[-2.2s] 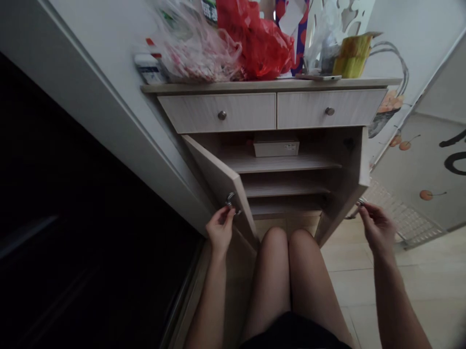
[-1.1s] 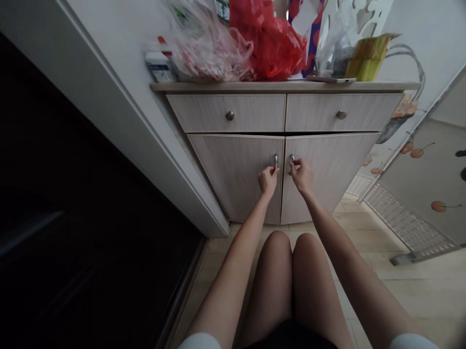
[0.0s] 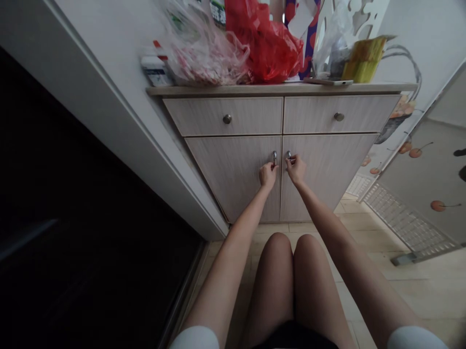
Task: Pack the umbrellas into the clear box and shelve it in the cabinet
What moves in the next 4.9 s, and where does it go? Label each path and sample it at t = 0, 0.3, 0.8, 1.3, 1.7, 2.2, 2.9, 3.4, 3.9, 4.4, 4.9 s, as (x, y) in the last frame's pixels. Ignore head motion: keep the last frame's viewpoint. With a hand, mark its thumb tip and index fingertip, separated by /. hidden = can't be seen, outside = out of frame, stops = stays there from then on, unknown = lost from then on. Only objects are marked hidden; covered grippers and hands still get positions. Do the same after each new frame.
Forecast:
light wood cabinet door: (239, 177) (239, 179) (239, 179) (239, 179) (238, 178) (239, 185) (198, 213) (169, 218) (158, 212) stops
light wood cabinet door: (325, 176) (325, 178) (325, 178) (325, 178) (322, 178) (330, 185) (368, 206) (396, 211) (396, 206) stops
left hand: (277, 167)/(277, 166) (273, 168)/(268, 160) (264, 179)/(261, 165) (275, 176)/(269, 164) (276, 166)/(277, 164) (267, 188)/(265, 182) (177, 243)/(173, 239) (114, 261)/(129, 252) (201, 224)/(182, 213) (271, 154)/(272, 146) (264, 150)/(267, 149)
right hand: (286, 157)/(289, 159) (290, 162)/(296, 153) (308, 184)/(309, 163) (296, 174)/(297, 166) (286, 160)/(286, 161) (302, 183)/(301, 184) (397, 233)/(395, 228) outside/(455, 247) (396, 216)/(407, 205) (324, 181)/(327, 176) (315, 180)/(317, 176)

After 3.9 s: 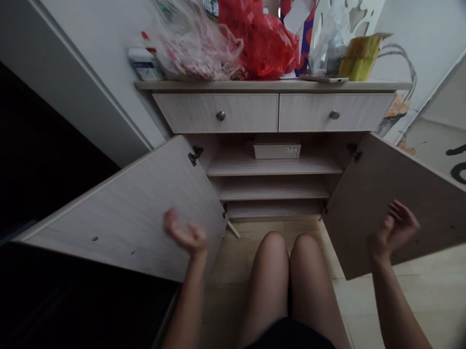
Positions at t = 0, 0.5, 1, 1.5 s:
white plastic storage box: (277, 149) (278, 149) (275, 149) (254, 156)
left hand: (193, 224)/(173, 212) (266, 153)/(268, 144) (259, 148)/(262, 147) (235, 159)/(241, 155)
right hand: (389, 215)/(400, 204) (319, 180)/(322, 174) (310, 179)/(313, 175) (312, 182)/(314, 178)

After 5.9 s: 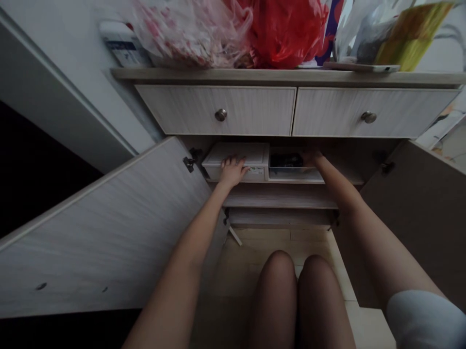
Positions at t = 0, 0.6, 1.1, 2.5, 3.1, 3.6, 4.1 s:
light wood cabinet door: (124, 236) (124, 236) (124, 236) (124, 236) (140, 242) (199, 231) (237, 202)
light wood cabinet door: (421, 225) (421, 225) (421, 225) (421, 225) (401, 224) (386, 223) (351, 201)
left hand: (249, 167)/(245, 158) (249, 167)/(245, 158) (249, 167)/(245, 158) (249, 158)/(243, 153) (153, 240)/(146, 220) (165, 281)/(166, 267) (267, 209)/(266, 206)

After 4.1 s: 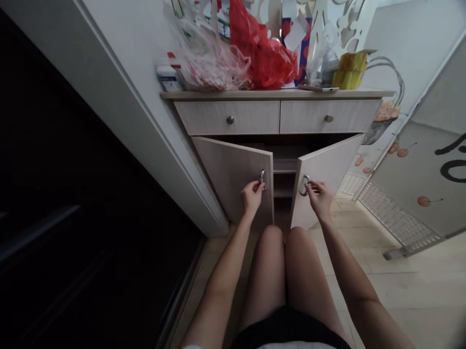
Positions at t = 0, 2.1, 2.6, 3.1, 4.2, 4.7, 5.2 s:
light wood cabinet door: (240, 184) hidden (239, 176) (239, 176) (233, 186) (214, 199) (197, 206)
light wood cabinet door: (325, 181) (316, 173) (317, 175) (317, 175) (329, 183) (343, 192) (373, 203)
right hand: (307, 185)/(307, 183) (281, 157)/(284, 158) unknown

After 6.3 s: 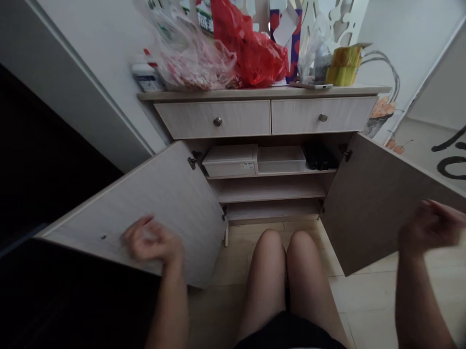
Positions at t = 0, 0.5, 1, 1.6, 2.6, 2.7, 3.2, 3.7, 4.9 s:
clear plastic box: (281, 161) (282, 160) (286, 161) (287, 198) (286, 216) stops
blue plaid folded umbrella: (311, 158) (311, 158) (311, 158) (311, 158) (311, 158) (311, 158) (309, 156) (305, 167) (282, 206)
left hand: (155, 225)/(153, 217) (266, 163)/(267, 164) (268, 163)/(270, 167) (264, 211)/(267, 210) (254, 213)/(258, 208) stops
right hand: (403, 198)/(402, 190) (301, 163)/(300, 160) (308, 162)/(307, 163) (318, 208)/(316, 210) (312, 204)/(312, 203) (312, 170)/(313, 168) (308, 170)/(308, 165) (323, 175)/(326, 176) (304, 205)/(303, 205)

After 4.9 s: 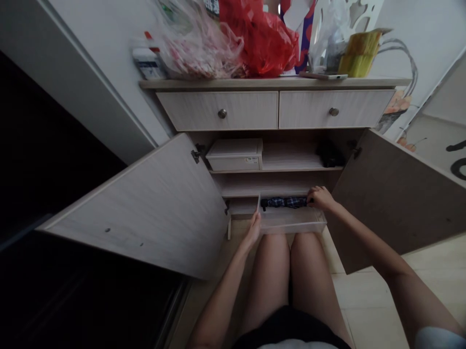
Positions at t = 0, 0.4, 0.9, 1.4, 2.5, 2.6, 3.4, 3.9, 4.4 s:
black plaid folded umbrella: (326, 154) (326, 153) (325, 155) (306, 174) (289, 211) stops
navy folded umbrella: (336, 154) (336, 154) (336, 154) (336, 154) (336, 154) (336, 154) (330, 155) (307, 187) (290, 220)
right hand: (309, 203)/(307, 203) (323, 162)/(328, 156) (323, 165)/(326, 161) (326, 183)/(329, 181) (314, 210)/(309, 209) (313, 199)/(310, 198) (332, 164)/(331, 161) (331, 190)/(328, 187) (315, 217)/(311, 214)

